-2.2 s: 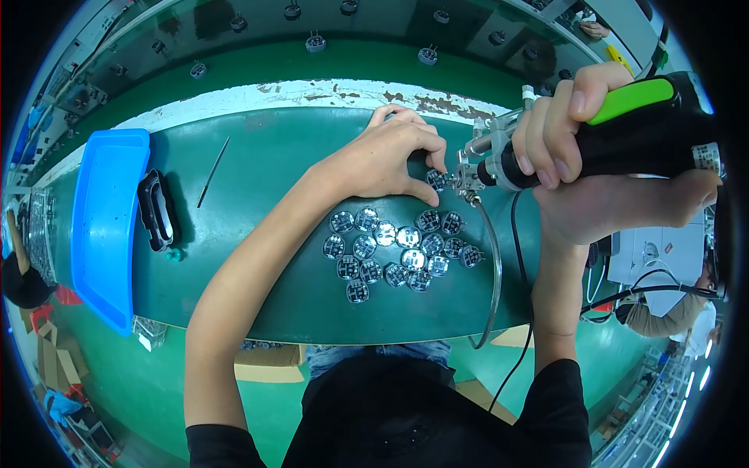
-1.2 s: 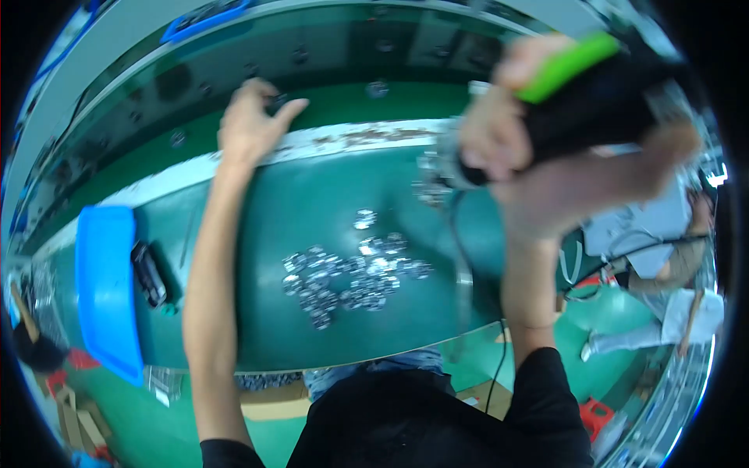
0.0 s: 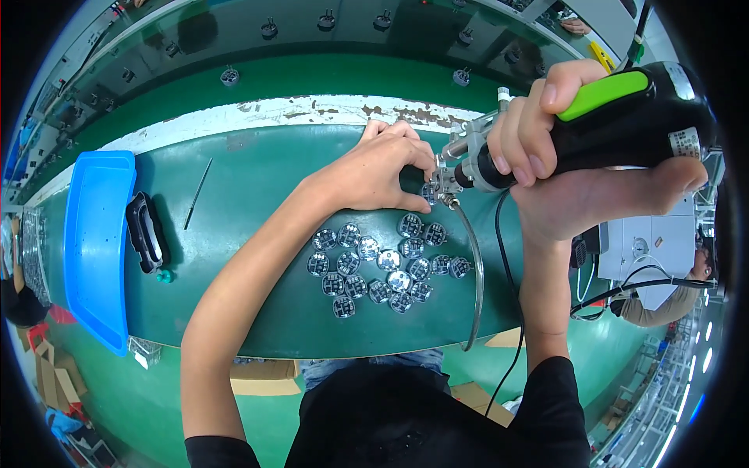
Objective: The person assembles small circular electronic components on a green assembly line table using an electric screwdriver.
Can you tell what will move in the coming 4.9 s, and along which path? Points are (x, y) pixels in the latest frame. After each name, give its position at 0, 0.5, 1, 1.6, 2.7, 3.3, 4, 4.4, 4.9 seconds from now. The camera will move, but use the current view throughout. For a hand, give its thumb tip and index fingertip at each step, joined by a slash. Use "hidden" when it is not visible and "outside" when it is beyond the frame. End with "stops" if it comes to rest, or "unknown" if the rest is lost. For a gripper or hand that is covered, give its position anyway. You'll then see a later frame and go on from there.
black and green electric screwdriver: (576, 135) (592, 154) (597, 150) (590, 149) (576, 137) (633, 160) (580, 141) (572, 133) (606, 191)
small round circuit component: (431, 192) (427, 193) (430, 191) (429, 191) (428, 190) (391, 214) stops
small round circuit component: hidden hidden hidden hidden (309, 66) (330, 64) (436, 194) (434, 192) (429, 198)
left hand: (422, 215)/(422, 183) (419, 215)/(422, 183) (418, 213)/(423, 184) (417, 214)/(423, 184) (417, 213)/(422, 183) (338, 70)/(316, 51) (425, 217)/(421, 186) (427, 217)/(418, 186) (423, 222)/(415, 188)

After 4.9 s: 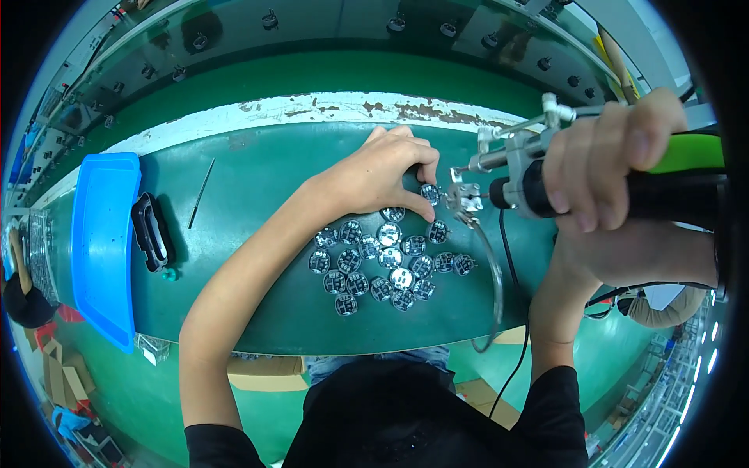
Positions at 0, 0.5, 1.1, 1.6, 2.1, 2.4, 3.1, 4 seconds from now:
black and green electric screwdriver: (609, 187) (585, 164) (580, 159) (632, 170) (627, 161) (627, 166) (567, 124) (599, 181)
small round circuit component: (428, 194) (427, 192) (430, 190) (411, 228) stops
small round circuit component: hidden hidden hidden hidden (344, 36) (420, 156) (428, 180) (426, 183)
left hand: (426, 218)/(417, 184) (426, 217)/(419, 183) (428, 217)/(420, 183) (362, 53)/(342, 40) (361, 44)/(349, 35) (424, 178)/(423, 148) (432, 211)/(425, 176) (430, 215)/(427, 179)
right hand: (705, 302)/(631, 165) (715, 292)/(586, 137) unknown

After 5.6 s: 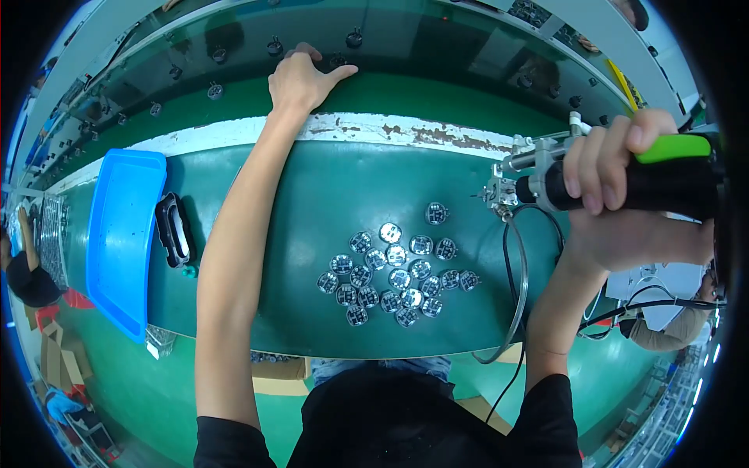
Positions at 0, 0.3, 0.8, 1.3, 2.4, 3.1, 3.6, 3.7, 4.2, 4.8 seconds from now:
black and green electric screwdriver: (611, 183) (614, 172) (574, 169) (551, 148) (561, 174) (569, 170) (604, 174) (606, 170) (585, 166) (549, 153)
small round circuit component: (337, 64) (395, 93) (442, 204) (443, 204) hidden (434, 200) (424, 230) stops
small round circuit component: hidden hidden (294, 82) (294, 82) (294, 82) (294, 82) (294, 82) (305, 78) (447, 205) (444, 202)
left hand: (349, 68)/(316, 61) (402, 103)/(385, 85) (431, 223)/(431, 197) (434, 225)/(428, 193) unknown

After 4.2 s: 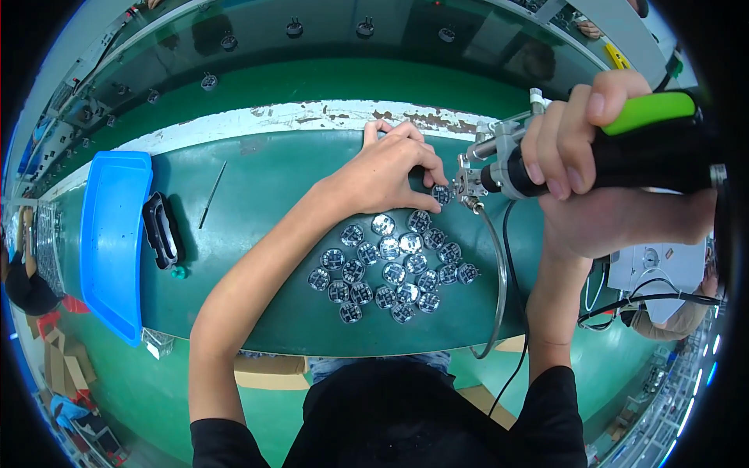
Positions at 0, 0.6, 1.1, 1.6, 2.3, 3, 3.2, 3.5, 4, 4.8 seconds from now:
black and green electric screwdriver: (597, 152) (555, 137) (587, 191) (568, 170) (600, 176) (637, 150) (628, 163) (580, 129) (557, 118) (564, 160)
small round circuit component: (440, 194) (436, 191) (436, 190) (434, 190) (434, 192) (395, 204) stops
small round circuit component: (208, 82) (208, 82) (208, 82) (208, 82) (208, 82) (319, 61) (439, 156) (438, 187) stops
left hand: (431, 213)/(429, 188) (432, 215)/(419, 186) (432, 214)/(425, 186) (430, 211)/(428, 185) (420, 212)/(422, 186) (328, 79)/(313, 65) (421, 174)/(423, 146) (429, 214)/(424, 184) stops

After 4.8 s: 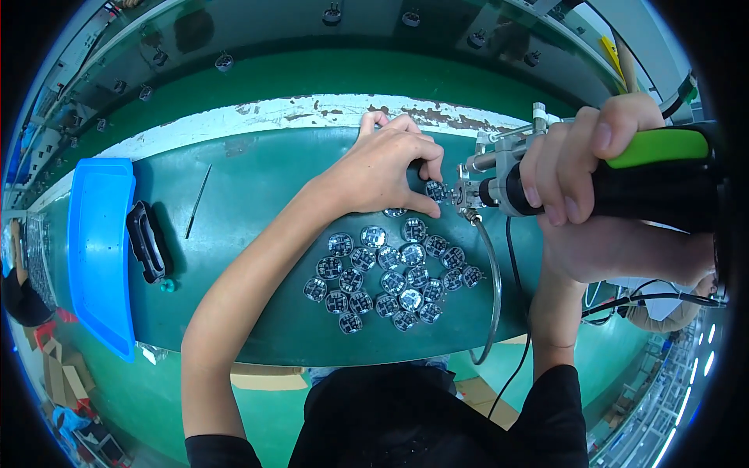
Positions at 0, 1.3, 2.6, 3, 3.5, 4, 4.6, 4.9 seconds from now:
black and green electric screwdriver: (597, 181) (654, 199) (591, 181) (583, 161) (613, 218) (607, 213) (597, 186) (636, 209)
small round circuit component: (437, 191) (413, 226) stops
small round circuit component: (224, 62) (255, 55) (444, 202) (443, 200) (444, 203) (444, 202) (440, 201) (442, 224)
left hand: (428, 216)/(424, 183) (270, 55)/(244, 48) (436, 224)/(429, 192) (436, 224)/(430, 194) (435, 224)/(432, 193) (439, 225)/(436, 193) (435, 224)/(432, 191) (436, 195)/(436, 138)

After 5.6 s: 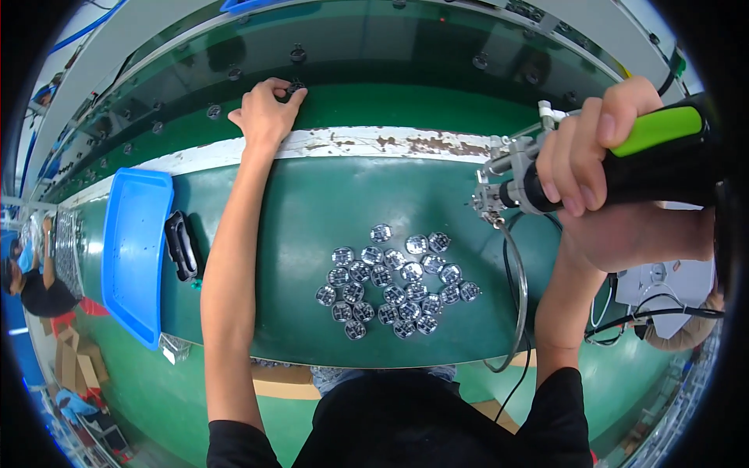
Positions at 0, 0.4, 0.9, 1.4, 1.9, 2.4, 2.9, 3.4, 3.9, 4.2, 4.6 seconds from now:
black and green electric screwdriver: (603, 170) (574, 189) (527, 186) (508, 171) (558, 208) (540, 193) (535, 161) (619, 175) (602, 184) (554, 186) (528, 170)
small round circuit component: (295, 89) (434, 214) (430, 217) (431, 216) (424, 210) (431, 210) (434, 207) (423, 215) hidden hidden hidden
small round circuit component: hidden hidden hidden hidden hidden hidden hidden hidden (429, 190) (445, 222) (445, 220)
left hand: (308, 92)/(290, 87) (427, 230)/(428, 209) (425, 236)/(417, 211) (427, 236)/(416, 210) (424, 231)/(411, 202) (428, 231)/(413, 202) (425, 230)/(410, 203) (341, 113)/(324, 90) (420, 196)/(422, 174) (432, 239)/(437, 215) (436, 237)/(430, 213)

